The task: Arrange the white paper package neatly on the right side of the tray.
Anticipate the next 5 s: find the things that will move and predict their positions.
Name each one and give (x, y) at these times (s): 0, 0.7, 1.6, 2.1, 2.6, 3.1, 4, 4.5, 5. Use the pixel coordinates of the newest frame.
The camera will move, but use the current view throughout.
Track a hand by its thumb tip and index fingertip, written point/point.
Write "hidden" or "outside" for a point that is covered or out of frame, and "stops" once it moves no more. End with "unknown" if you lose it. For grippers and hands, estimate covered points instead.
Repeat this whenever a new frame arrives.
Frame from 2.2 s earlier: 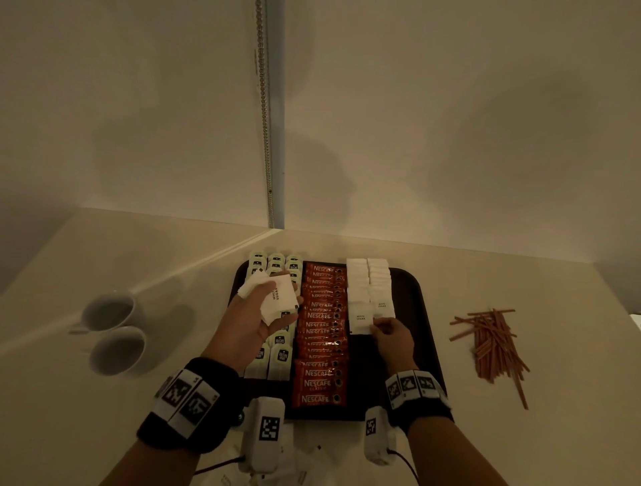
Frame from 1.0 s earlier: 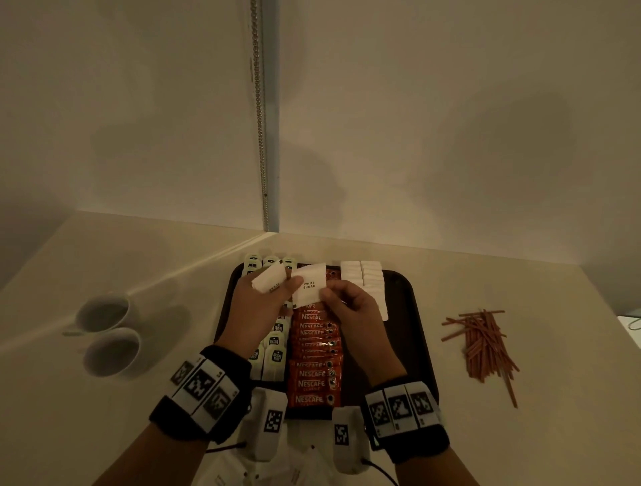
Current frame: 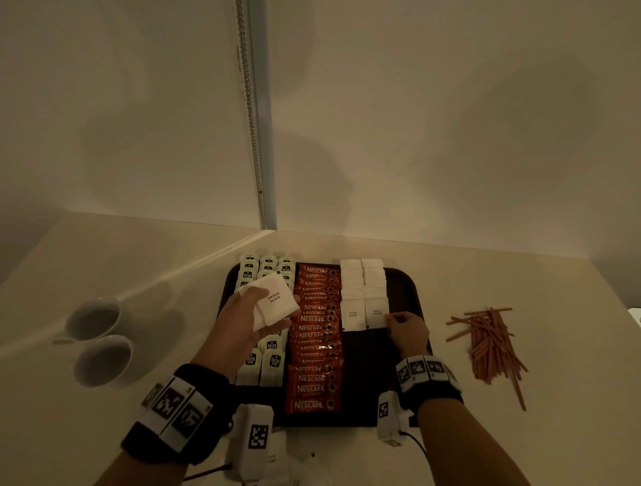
stack of white sugar packets: (271, 300) (262, 292) (262, 302) (253, 299) (257, 297) hidden hidden hidden hidden
white sugar packet: hidden (301, 287) (319, 281) (357, 328) (353, 322) stops
white sugar packet: hidden hidden hidden hidden hidden (299, 284) (378, 320) (378, 314) (378, 314)
left hand: (268, 289)/(277, 279) (292, 292)/(290, 279) (286, 289)/(286, 281) (252, 286)/(257, 274) (250, 294)/(257, 281) (293, 291)/(291, 278) (145, 419)/(158, 409) (90, 469)/(108, 457) outside
right hand: (389, 315)/(390, 318) (313, 291)/(316, 280) (335, 282)/(332, 279) (368, 333)/(370, 327) (365, 327)/(372, 325) (308, 294)/(307, 291) (390, 324)/(393, 322) (359, 326)/(368, 321) outside/(284, 447)

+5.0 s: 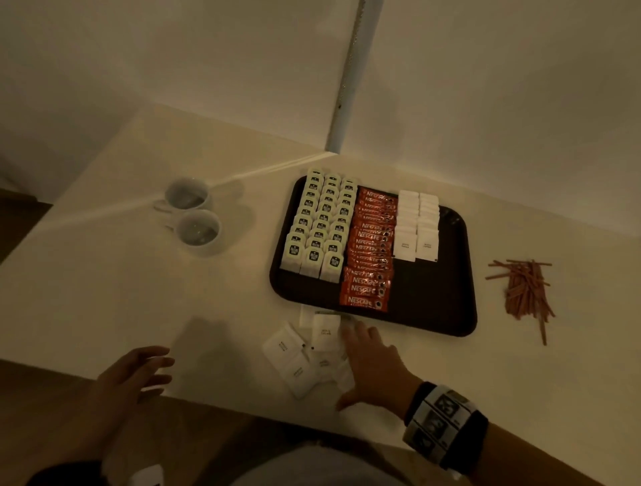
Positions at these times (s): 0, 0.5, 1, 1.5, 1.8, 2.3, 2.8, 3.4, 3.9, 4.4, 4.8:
bunch of white sugar packets: (340, 369) (345, 354) (380, 316) (374, 221) (372, 212) (351, 202) (346, 188) (343, 205) (342, 212) (346, 209) (342, 189)
white sugar packet: hidden hidden hidden hidden hidden (411, 194) (406, 191) (429, 225) (408, 251) (415, 241) (415, 241)
left hand: (154, 360)/(167, 355) (151, 359)/(164, 354) (191, 312)/(204, 311) (384, 176)/(415, 198) (393, 196)/(402, 192) (398, 204)/(392, 190) (388, 191)/(384, 177) (361, 188)/(376, 180) (356, 181)/(369, 188) (360, 191)/(368, 186) (381, 176)/(382, 176)
right hand: (336, 408)/(339, 325) (336, 377)/(342, 335) (373, 332)/(372, 304) (366, 224)/(368, 197) (387, 198)/(407, 177) (421, 186)/(424, 178) (403, 205)/(404, 199) (438, 231)/(439, 223) (416, 255)/(421, 253) (404, 203)/(401, 205) (394, 191)/(394, 193)

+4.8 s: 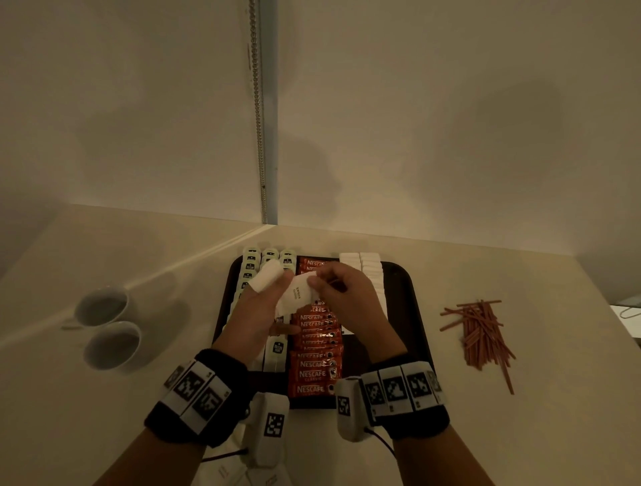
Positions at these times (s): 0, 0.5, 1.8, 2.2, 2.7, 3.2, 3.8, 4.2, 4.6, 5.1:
bunch of white sugar packets: (266, 277) (264, 269) (279, 288) (262, 272) (260, 288) (262, 289) (264, 285) (262, 285) (265, 281) (275, 281)
white sugar packet: (297, 293) (304, 267) (375, 315) (377, 315) (377, 315) (377, 315) (377, 315) hidden hidden hidden
white sugar packet: hidden hidden hidden (295, 285) (365, 313) (353, 326) stops
white sugar packet: hidden hidden hidden hidden hidden hidden (293, 285) (373, 298) (380, 323) (377, 321)
left hand: (292, 269)/(295, 266) (297, 269)/(294, 261) (275, 274)/(293, 271) (284, 269)/(286, 261) (250, 268)/(266, 265) (252, 272)/(270, 269) (282, 277)/(286, 270) (263, 275)/(270, 267) (259, 272)/(265, 264) (265, 275)/(271, 272)
right hand: (313, 277)/(312, 279) (312, 281)/(307, 273) (378, 302)/(386, 301) (295, 289)/(297, 279) (374, 320)/(374, 308) (363, 331)/(367, 325) (304, 287)/(303, 287) (379, 304)/(375, 301) (391, 327)/(393, 325) (381, 313)/(388, 313)

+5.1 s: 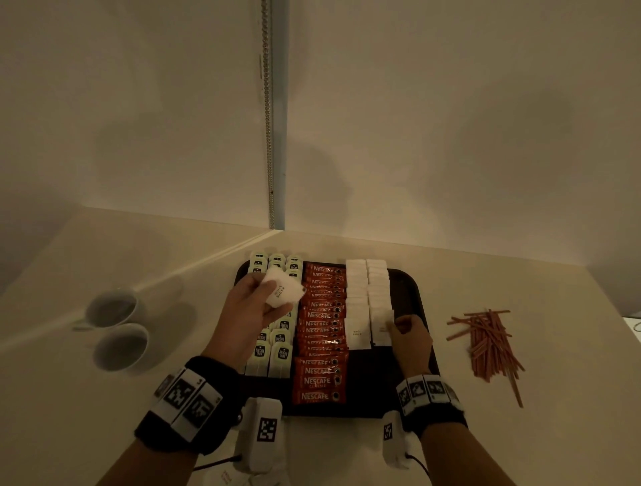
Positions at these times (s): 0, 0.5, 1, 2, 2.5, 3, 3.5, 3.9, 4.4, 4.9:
white sugar packet: hidden (315, 297) (380, 327) (360, 343) stops
bunch of white sugar packets: (243, 477) (243, 477) (243, 477) (243, 477) (246, 478) (250, 478) (265, 469) (299, 416) (293, 341) (323, 322)
left hand: (273, 281)/(279, 279) (312, 285)/(311, 281) (214, 365)/(226, 364) outside outside outside outside/(246, 447) (256, 480)/(252, 453) (279, 299)/(308, 305) (321, 295)/(338, 295)
right hand: (388, 321)/(395, 321) (318, 309)/(318, 308) (388, 334)/(388, 328) (257, 483)/(264, 414) outside/(263, 425) outside/(264, 428) outside/(280, 436) (302, 417)/(299, 387) (298, 337)/(301, 309) (346, 291)/(340, 289)

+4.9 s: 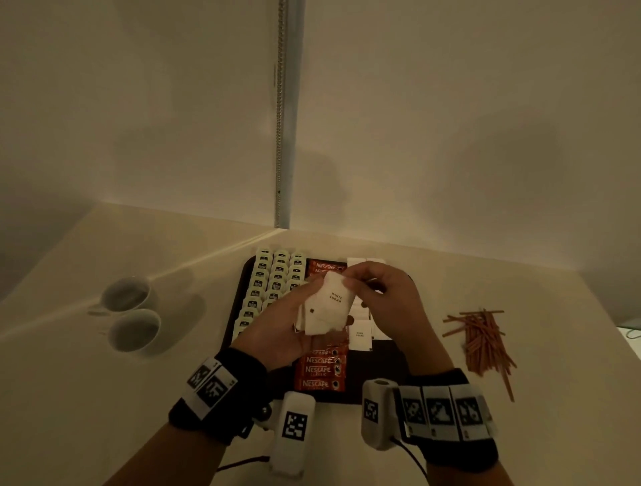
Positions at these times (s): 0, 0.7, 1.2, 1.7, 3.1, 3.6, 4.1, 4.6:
bunch of white sugar packets: (325, 304) (317, 306) (295, 295) (297, 298) (297, 276) (286, 291) (289, 291) (293, 291)
white sugar packet: hidden (338, 275) (393, 301) (383, 335) hidden (384, 330) hidden hidden
white sugar packet: hidden hidden hidden hidden (339, 293) (364, 345) (359, 340) (359, 340)
left hand: (324, 278)/(340, 280) (334, 291)/(336, 283) (296, 281)/(304, 269) (293, 285)/(308, 271) (313, 276)/(311, 267) (282, 276)/(297, 270) (285, 280)/(291, 275) (302, 284)/(302, 275)
right hand: (348, 278)/(342, 275) (342, 270)/(341, 263) (402, 308)/(401, 297) (392, 339)/(395, 334) (350, 301)/(343, 297) (373, 348)/(376, 343) (365, 329)/(370, 328) (346, 293)/(343, 289)

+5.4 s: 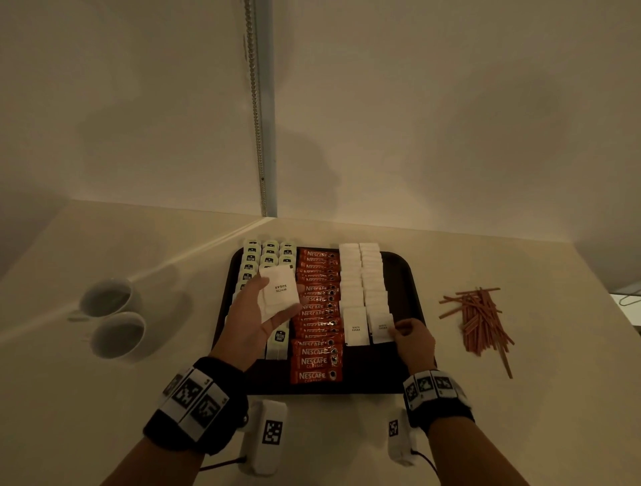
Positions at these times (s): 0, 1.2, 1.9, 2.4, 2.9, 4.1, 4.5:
bunch of white sugar packets: (278, 292) (273, 283) (266, 298) (272, 298) hidden hidden hidden
white sugar packet: hidden (316, 281) (359, 340) stops
left hand: (269, 276)/(284, 270) (302, 278)/(301, 273) (257, 280)/(265, 280) (266, 287)/(271, 282) (303, 308)/(306, 303) unknown
right hand: (393, 329)/(398, 327) (324, 288)/(320, 286) (370, 343)/(374, 338) (352, 324)/(361, 323) (322, 269)/(315, 273) unknown

